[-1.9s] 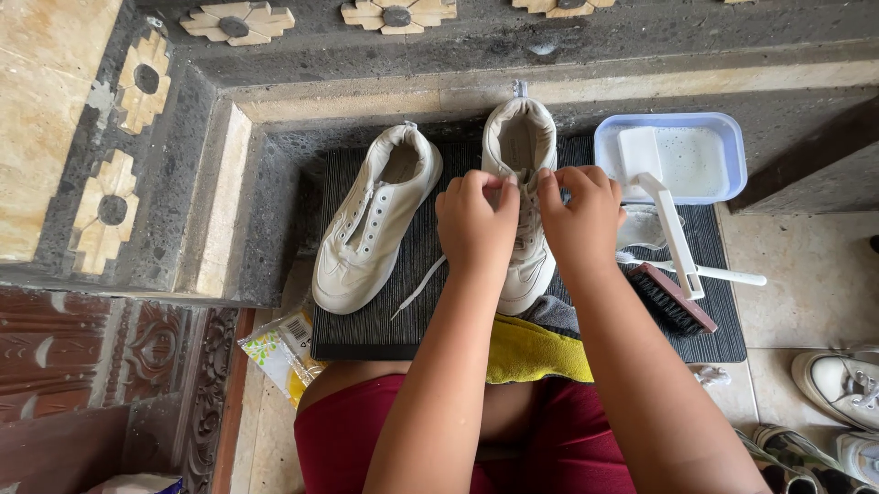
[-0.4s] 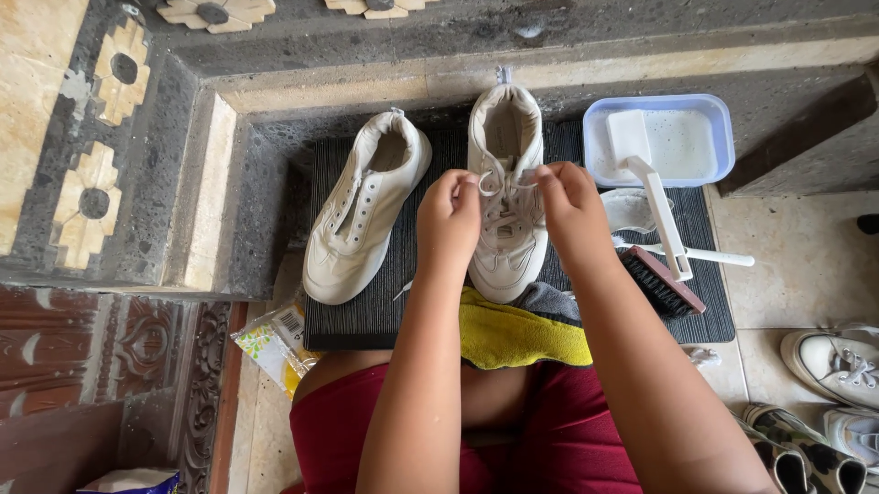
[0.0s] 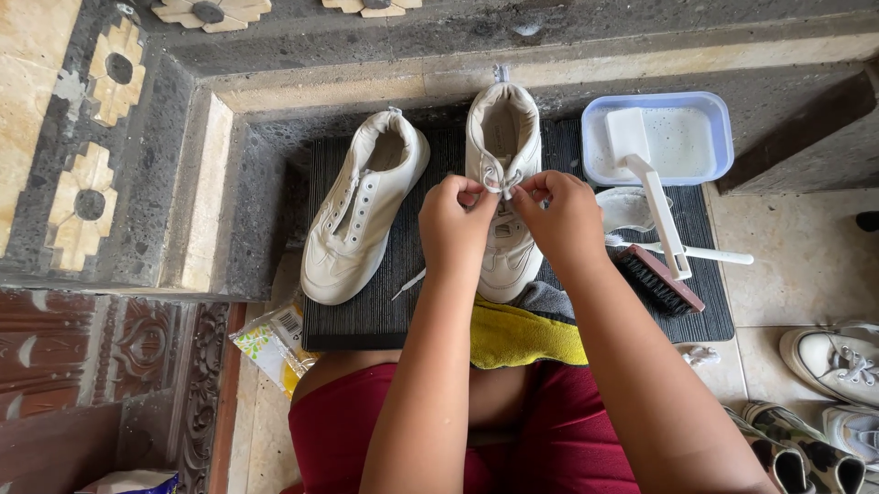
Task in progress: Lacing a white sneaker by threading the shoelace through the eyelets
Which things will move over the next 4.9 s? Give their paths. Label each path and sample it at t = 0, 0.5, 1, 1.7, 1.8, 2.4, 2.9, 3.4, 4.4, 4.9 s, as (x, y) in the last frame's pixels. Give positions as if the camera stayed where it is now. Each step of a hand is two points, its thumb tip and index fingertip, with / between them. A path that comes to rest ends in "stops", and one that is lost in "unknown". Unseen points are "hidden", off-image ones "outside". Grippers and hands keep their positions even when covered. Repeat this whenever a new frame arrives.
left hand: (491, 190)/(477, 194) (491, 195)/(487, 203) (492, 196)/(485, 202) (487, 180)/(479, 187) (481, 187)/(474, 194) (485, 179)/(479, 189) (483, 180)/(475, 193) (465, 198)/(465, 205) (489, 201)/(472, 203) (487, 205)/(475, 207)
right hand: (517, 190)/(526, 197) (523, 196)/(521, 204) (529, 195)/(523, 202) (541, 183)/(533, 192) (548, 184)/(538, 193) (542, 176)/(532, 184) (534, 187)/(528, 200) (548, 193)/(534, 200) (519, 200)/(523, 212) (527, 215)/(519, 225)

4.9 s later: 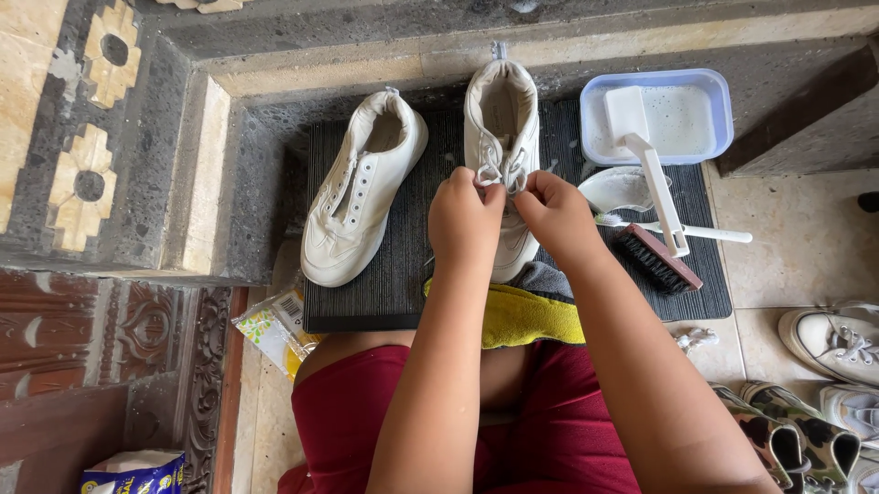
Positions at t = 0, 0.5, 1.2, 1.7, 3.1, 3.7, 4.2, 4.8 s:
white shoelace: (504, 178) (501, 183) (503, 193) (504, 195) (504, 186) (507, 181) (508, 202) (504, 201)
left hand: (487, 187)/(476, 190) (490, 192)/(479, 198) (471, 194)/(480, 197) (488, 226)/(477, 232) (483, 205)/(484, 203) (496, 206)/(501, 205) (482, 215)/(486, 202) (479, 214)/(478, 193)
right hand: (527, 197)/(519, 208) (520, 196)/(515, 200) (537, 186)/(524, 189) (529, 213)/(533, 213) (523, 201)/(520, 191) (522, 207)/(523, 211) (541, 213)/(534, 194) (528, 206)/(524, 205)

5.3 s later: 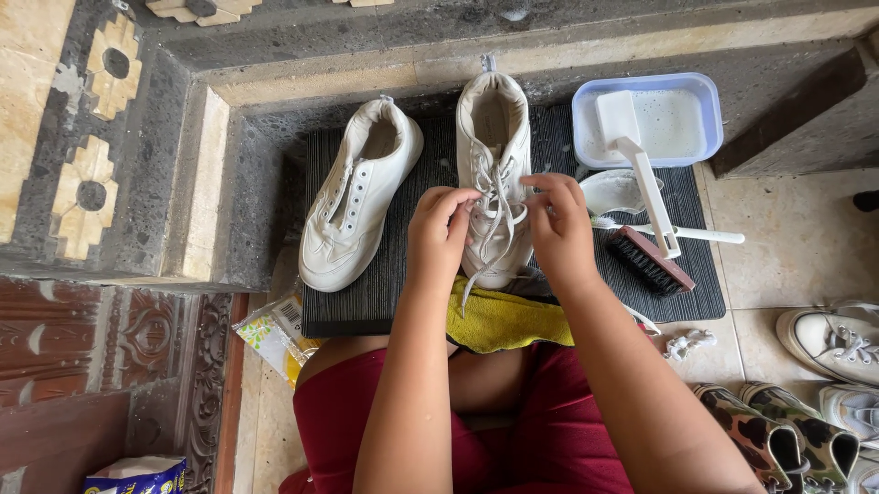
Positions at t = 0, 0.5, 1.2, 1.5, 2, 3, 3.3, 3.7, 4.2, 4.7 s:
white shoelace: (499, 206) (496, 202) (498, 202) (501, 201) (501, 201) (498, 195) (497, 192) (500, 189) (505, 187) (499, 182)
left hand: (465, 204)/(475, 194) (475, 201)/(478, 192) (474, 198)/(484, 182) (477, 196)/(484, 199) (477, 197)/(487, 200) (470, 178)/(480, 171) (478, 175)/(484, 167) (471, 167)/(474, 170) (488, 170)/(492, 168) (453, 185)/(446, 181)
right hand: (538, 199)/(524, 186) (510, 191)/(510, 187) (514, 195)/(513, 199) (516, 193)/(516, 199) (519, 198)/(518, 203) (524, 174)/(523, 173) (516, 168)/(508, 154) (522, 165)/(520, 167) (529, 172)/(525, 173) (545, 185)/(540, 180)

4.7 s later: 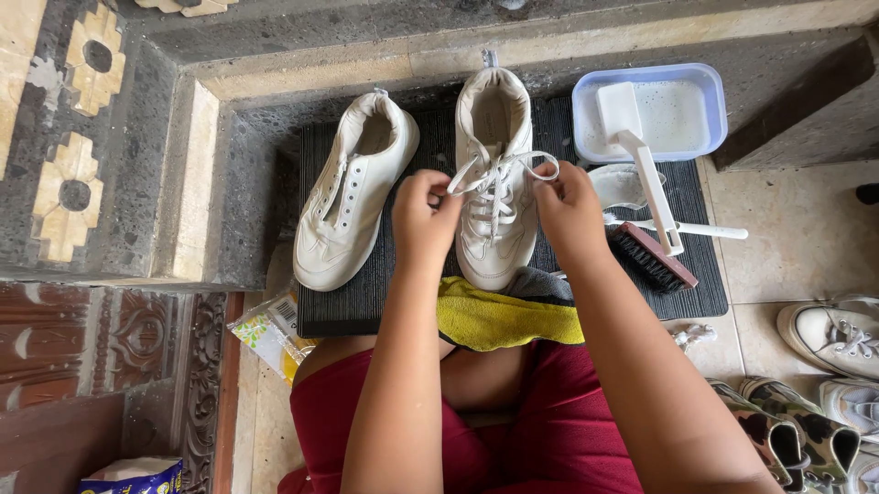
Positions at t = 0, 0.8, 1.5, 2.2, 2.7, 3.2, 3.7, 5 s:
left hand: (452, 185)/(444, 180) (473, 179)/(460, 180) (470, 201)/(471, 202) (481, 197)/(473, 202) (473, 199)/(468, 202) (483, 184)/(468, 183) (471, 178)/(467, 185) (473, 174)/(473, 183)
right hand: (546, 184)/(541, 179) (521, 192)/(516, 204) (533, 196)/(521, 197) (520, 200)/(520, 208) (530, 197)/(521, 202) (516, 185)/(518, 189) (531, 184)/(522, 192) (516, 184)/(523, 191)

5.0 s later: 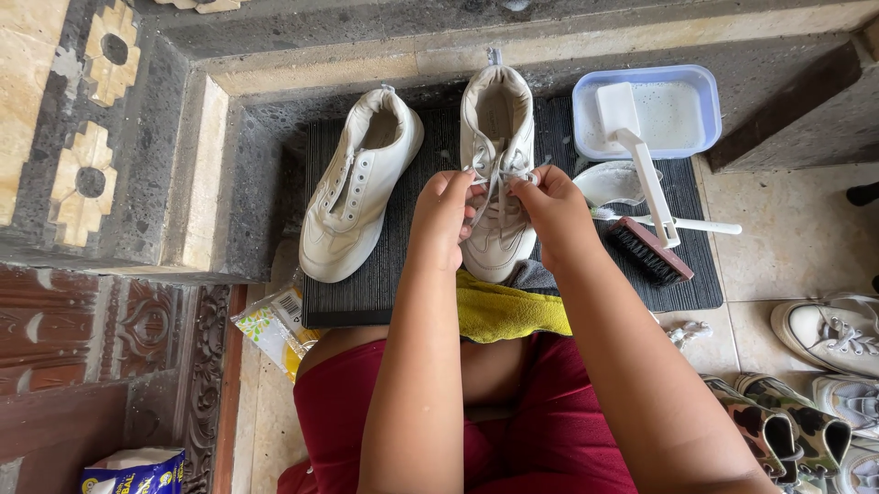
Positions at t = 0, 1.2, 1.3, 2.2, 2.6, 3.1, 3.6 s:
left hand: (475, 171)/(475, 181) (472, 206)/(469, 194) (482, 208)/(476, 195) (466, 208)/(468, 195) (485, 225)/(473, 226) (513, 243)/(512, 241) (538, 268)/(534, 259)
right hand: (516, 182)/(523, 188) (531, 199)/(524, 203) (525, 200)/(519, 208) (528, 219)/(512, 216) (515, 234)/(507, 227) (526, 224)/(517, 227) (562, 220)/(555, 212)

